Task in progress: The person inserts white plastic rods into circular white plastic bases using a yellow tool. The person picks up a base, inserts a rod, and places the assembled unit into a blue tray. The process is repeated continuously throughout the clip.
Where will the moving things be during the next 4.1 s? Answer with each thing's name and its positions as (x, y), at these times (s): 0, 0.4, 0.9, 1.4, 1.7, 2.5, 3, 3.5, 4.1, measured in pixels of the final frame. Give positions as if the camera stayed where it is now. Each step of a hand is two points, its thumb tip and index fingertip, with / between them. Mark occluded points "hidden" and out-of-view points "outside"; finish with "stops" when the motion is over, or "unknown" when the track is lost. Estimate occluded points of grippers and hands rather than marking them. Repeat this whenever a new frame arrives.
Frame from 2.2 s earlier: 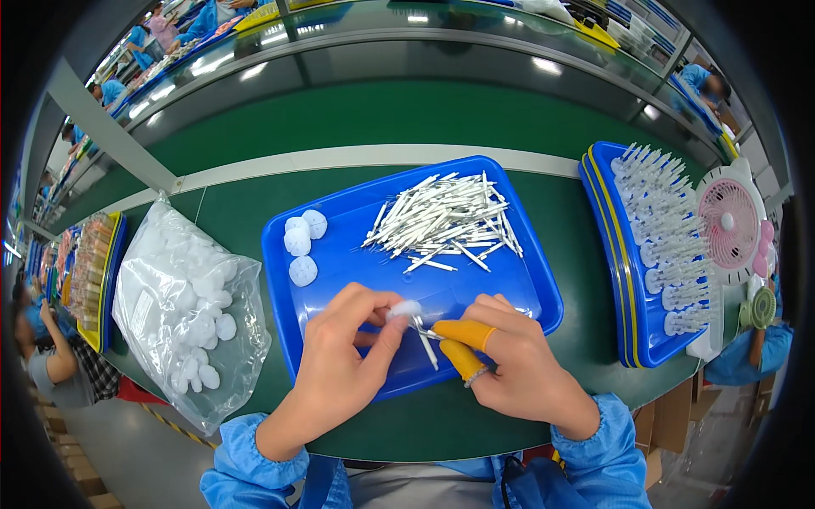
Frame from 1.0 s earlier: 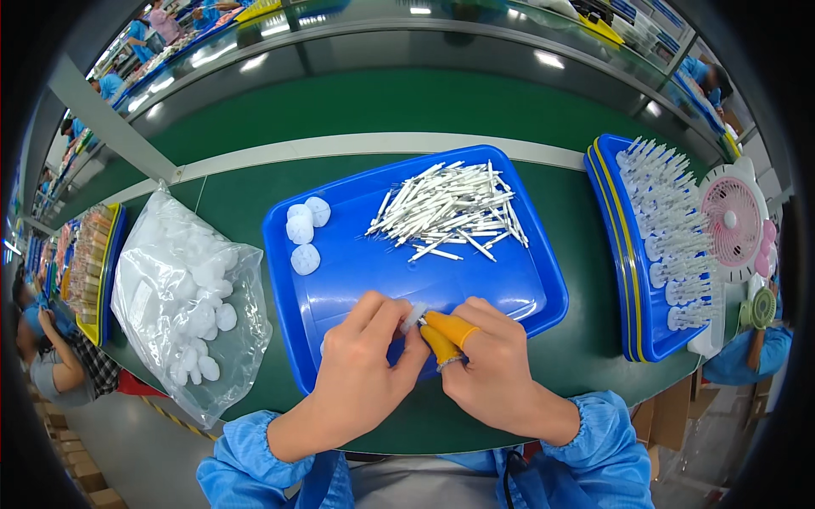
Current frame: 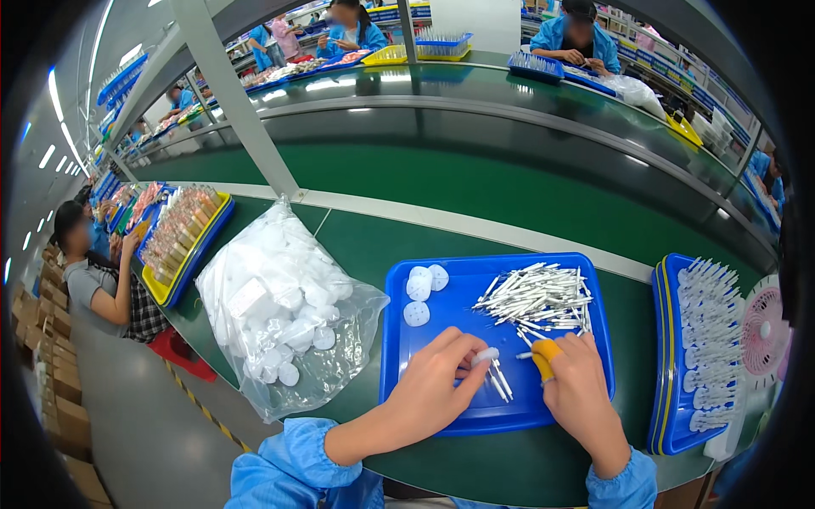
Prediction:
round white plastic base: (485, 356) (481, 354) (496, 371) (498, 374) (502, 374) (506, 385) (475, 348) (487, 360) (496, 368)
white plastic rod: (498, 386) (494, 387) (500, 406) (510, 393) (516, 399) (497, 387) (485, 379) (501, 389) (497, 400)
white plastic rod: (503, 382) (502, 381) (507, 405) (516, 397) (521, 392) (504, 381) (494, 374) (506, 384) (502, 399)
white plastic rod: (528, 355) (540, 381) (515, 389) (518, 384) (524, 384) (518, 392) (496, 371) (512, 377) (511, 398)
white plastic rod: hidden hidden hidden hidden hidden hidden hidden (519, 356) (511, 387)
left hand: (487, 364)/(488, 353) (482, 363)/(480, 353) (491, 380)/(495, 366) (496, 385)/(492, 372) (503, 386)/(496, 374) (502, 401)/(504, 384) (474, 358)/(477, 346) (492, 367)/(482, 359) (491, 376)/(501, 363)
right hand: (548, 379)/(543, 366) (550, 399)/(547, 382) (531, 422)/(519, 389) (533, 413)/(523, 380) (536, 411)/(528, 384) (525, 409)/(523, 392) (538, 375)/(537, 358) (532, 377)/(532, 361) (531, 417)/(518, 390)

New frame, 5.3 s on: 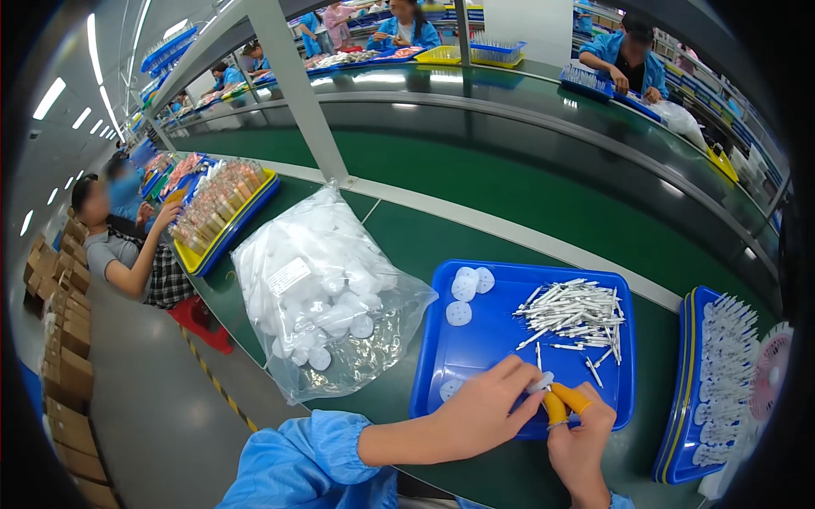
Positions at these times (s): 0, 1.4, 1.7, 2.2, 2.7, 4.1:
left hand: (537, 400)/(538, 374) (531, 408)/(547, 362) (533, 413)/(551, 365) (533, 411)/(550, 364) (532, 418)/(554, 371) (529, 416)/(550, 366)
right hand: (552, 413)/(553, 390) (560, 435)/(555, 400) (564, 427)/(557, 389) (566, 431)/(556, 394) (563, 432)/(551, 397) (554, 440)/(546, 412)

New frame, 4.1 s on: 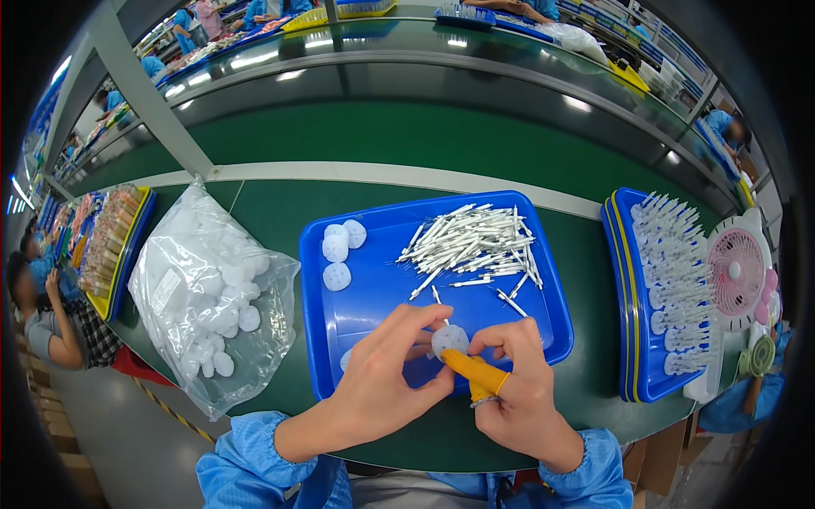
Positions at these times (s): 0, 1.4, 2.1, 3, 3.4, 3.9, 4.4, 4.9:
round white plastic base: (450, 341) (451, 346) (451, 348) (650, 344) hidden hidden hidden hidden
round white plastic base: (350, 361) (350, 361) (350, 361) hidden hidden (359, 367) (446, 345) (443, 338)
white plastic rod: hidden hidden hidden hidden hidden (489, 309) (469, 343) (461, 351)
left hand: (447, 371)/(450, 313) (448, 373)/(452, 315) (449, 375)/(452, 318) (442, 387)/(451, 354) (423, 348)/(425, 325) (375, 370)/(356, 356) (453, 346)/(455, 337) (440, 349)/(444, 331)
right hand: (486, 391)/(463, 364) (490, 391)/(462, 359) (480, 393)/(466, 370) (663, 350)/(670, 334) (613, 356)/(626, 339) (501, 324)/(495, 303) (477, 359)/(471, 340) (476, 374)/(465, 345)

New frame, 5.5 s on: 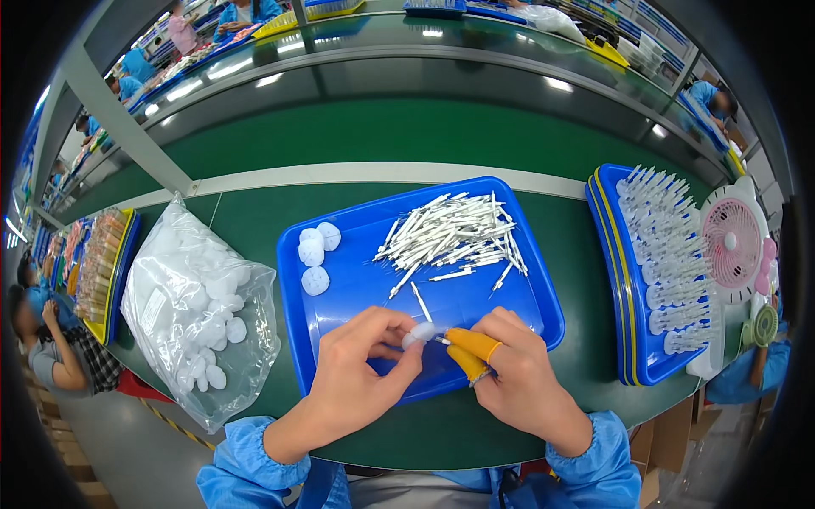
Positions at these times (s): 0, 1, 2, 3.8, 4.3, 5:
white plastic rod: (447, 341) (439, 349) (443, 365) (430, 371) (439, 361) (433, 364)
white plastic rod: (502, 277) (502, 279) (442, 346) (442, 368) (445, 352) hidden
right hand: (471, 371)/(457, 346) (515, 301)/(503, 280) (474, 379)/(450, 347) (460, 375)/(435, 345) (474, 374)/(457, 346) (469, 374)/(451, 349)

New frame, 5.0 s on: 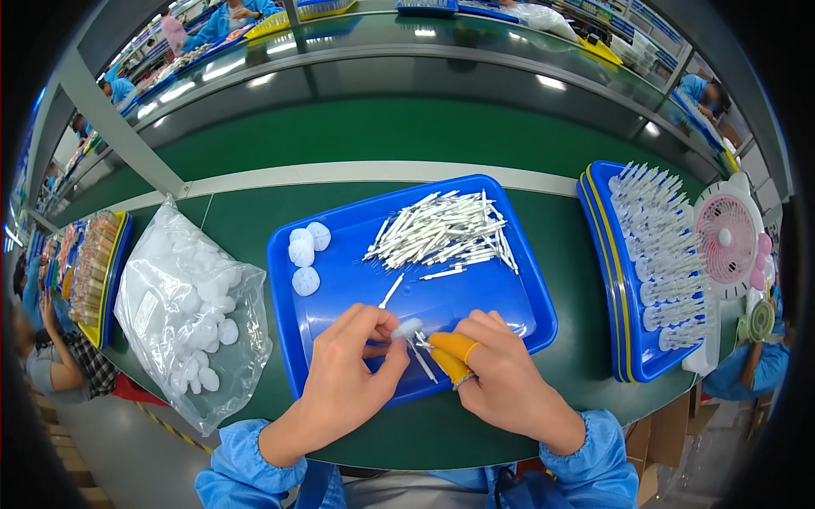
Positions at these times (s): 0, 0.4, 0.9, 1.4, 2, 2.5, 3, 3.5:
round white plastic base: (406, 328) (408, 332) (406, 331) (410, 337) (392, 320) (393, 324) (402, 329) (406, 339)
white plastic rod: (424, 364) (432, 356) (429, 363) (419, 358) (408, 352) (408, 365) (423, 363) (428, 374)
white plastic rod: hidden hidden hidden hidden (416, 346) (415, 359) (426, 360) hidden
white plastic rod: hidden (442, 274) (442, 274) (442, 274) (434, 276) (430, 306) (428, 336) (420, 346)
right hand: (461, 374)/(443, 349) (462, 371)/(448, 348) (464, 372)/(445, 339) (449, 379)/(439, 360) (456, 311)/(450, 299) (458, 328)/(442, 304) (461, 368)/(442, 342) (447, 375)/(433, 355)

